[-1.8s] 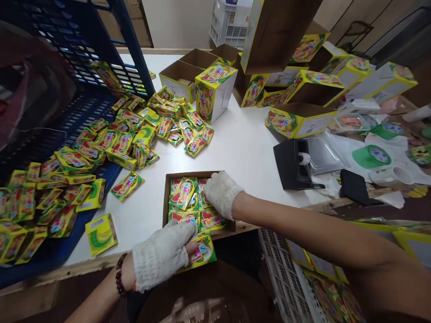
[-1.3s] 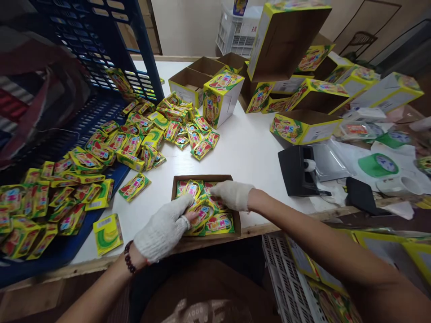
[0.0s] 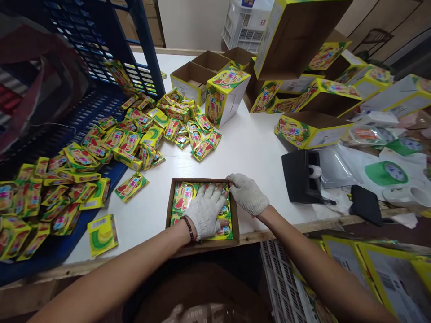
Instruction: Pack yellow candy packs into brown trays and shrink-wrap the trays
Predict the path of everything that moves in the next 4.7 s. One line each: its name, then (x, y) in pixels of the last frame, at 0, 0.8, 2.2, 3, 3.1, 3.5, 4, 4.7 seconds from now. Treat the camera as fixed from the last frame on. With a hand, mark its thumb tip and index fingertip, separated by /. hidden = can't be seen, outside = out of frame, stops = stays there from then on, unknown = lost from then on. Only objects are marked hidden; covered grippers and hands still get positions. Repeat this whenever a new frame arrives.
brown cardboard tray: (203, 212) (202, 212) (201, 215) (197, 219) stops
yellow candy pack: (131, 187) (131, 187) (146, 195) (202, 212) (213, 223) hidden hidden hidden
yellow candy pack: (102, 235) (102, 235) (102, 235) (102, 235) (102, 235) (106, 231) (163, 218) hidden
left hand: (229, 223)/(227, 194) (190, 205)/(192, 185) (150, 199)/(143, 188) (194, 222)/(203, 204) (201, 234)/(202, 220) (124, 229)/(106, 228) unknown
right hand: (232, 184)/(224, 182) (233, 178)/(229, 169) (181, 200)/(179, 200) (207, 202)/(204, 198) (217, 217)/(217, 212) (216, 230)/(213, 227) (189, 212)/(176, 208) (221, 212)/(210, 205)

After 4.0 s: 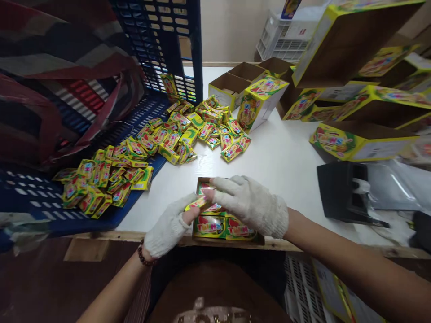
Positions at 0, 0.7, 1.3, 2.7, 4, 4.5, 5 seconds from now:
yellow candy pack: hidden (169, 155) (207, 157) hidden hidden hidden hidden
right hand: (224, 200)/(212, 196) (250, 209)/(239, 201) (240, 197)/(237, 194) (230, 159)/(233, 146) (233, 196)/(227, 194) (239, 197)/(233, 192) (224, 191)/(220, 186)

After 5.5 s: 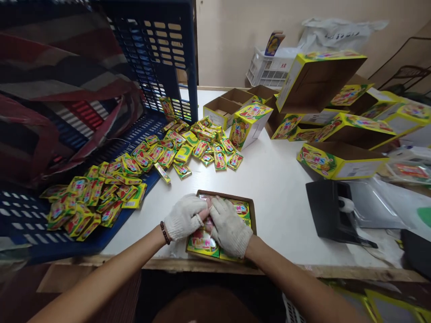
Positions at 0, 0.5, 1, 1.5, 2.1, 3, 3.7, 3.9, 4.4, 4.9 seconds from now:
yellow candy pack: (182, 170) (183, 168) (223, 205) hidden hidden hidden hidden hidden hidden hidden
yellow candy pack: (162, 173) (162, 173) (162, 173) (166, 183) (206, 218) hidden hidden hidden hidden hidden
yellow candy pack: (135, 196) (135, 196) (135, 196) (135, 196) (165, 194) (212, 191) hidden hidden hidden hidden
left hand: (207, 208)/(204, 212) (187, 157)/(185, 153) (197, 197)/(204, 194) (163, 190)/(167, 182) (159, 205)/(155, 199) (171, 202)/(171, 191) (142, 180)/(134, 171) (135, 179)/(134, 176) (132, 183)/(132, 179) (141, 183)/(142, 180)
right hand: (208, 224)/(206, 205) (200, 233)/(200, 208) (219, 207)/(217, 198) (199, 241)/(201, 242) (209, 211)/(203, 208) (208, 194)/(204, 185) (199, 212)/(195, 211) (200, 212)/(194, 211) (209, 206)/(204, 205) (204, 209)/(197, 209)

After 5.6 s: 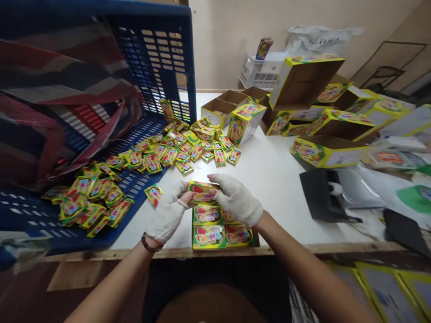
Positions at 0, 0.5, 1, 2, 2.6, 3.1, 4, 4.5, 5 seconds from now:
yellow candy pack: (203, 192) (234, 217) hidden hidden hidden hidden hidden hidden hidden
yellow candy pack: (154, 195) (165, 197) (168, 198) (236, 204) hidden hidden hidden hidden hidden
yellow candy pack: hidden hidden hidden (169, 162) (228, 196) (237, 191) hidden hidden hidden
yellow candy pack: (185, 167) (185, 167) (185, 167) (185, 167) (185, 167) (185, 167) (188, 169) (182, 171) (221, 196)
left hand: (196, 191)/(199, 186) (166, 202)/(162, 184) (171, 204)/(160, 186) (172, 169)/(162, 159) (214, 203)/(225, 184) (227, 206)/(222, 212) (193, 168)/(180, 160) (183, 172)/(175, 166) (210, 218)/(209, 197)
right hand: (212, 189)/(206, 180) (231, 227)/(229, 227) (239, 238)/(240, 243) (248, 203)/(247, 183) (241, 206)/(235, 200) (238, 184)/(230, 181) (226, 213)/(223, 199) (224, 213)/(222, 198) (227, 196)/(220, 187)

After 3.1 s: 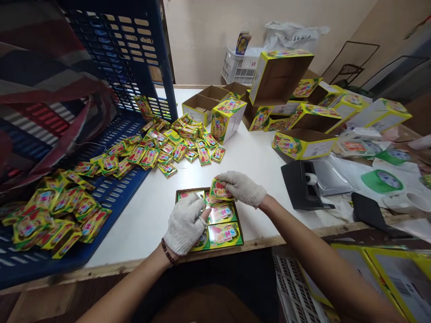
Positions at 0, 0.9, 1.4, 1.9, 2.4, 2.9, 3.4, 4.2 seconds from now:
yellow candy pack: (167, 169) (171, 170) (164, 174) (201, 199) hidden hidden hidden hidden
yellow candy pack: hidden hidden hidden (155, 166) (160, 164) (185, 183) hidden hidden
yellow candy pack: hidden hidden hidden hidden hidden hidden (147, 162) (163, 195)
left hand: (210, 207)/(205, 214) (176, 170)/(161, 161) (165, 175)/(156, 168) (192, 223)/(189, 201) (171, 167)/(156, 162) (188, 193)/(183, 175) (148, 171)/(145, 162) (145, 168)/(141, 159)
right hand: (221, 183)/(214, 180) (211, 213)/(208, 200) (209, 214)/(207, 198) (209, 198)/(202, 189) (189, 237)/(182, 240) (192, 184)/(191, 177) (184, 214)/(183, 220) (188, 192)/(187, 194)

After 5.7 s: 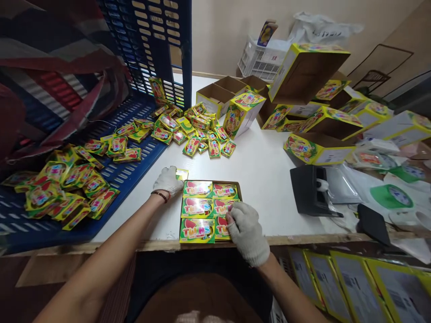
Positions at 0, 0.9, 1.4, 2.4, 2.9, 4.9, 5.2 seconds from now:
yellow candy pack: (181, 175) (221, 193) hidden hidden hidden hidden hidden
yellow candy pack: (128, 155) (128, 155) (167, 165) (234, 182) (219, 190) hidden hidden
left hand: (183, 180)/(177, 174) (213, 199)/(219, 190) (152, 155)/(150, 149) (211, 168)/(212, 156) (201, 176)/(199, 185) unknown
right hand: (229, 214)/(227, 220) (236, 186)/(230, 175) (226, 199)/(221, 197) (237, 171)/(229, 163) (214, 184)/(210, 179) unknown

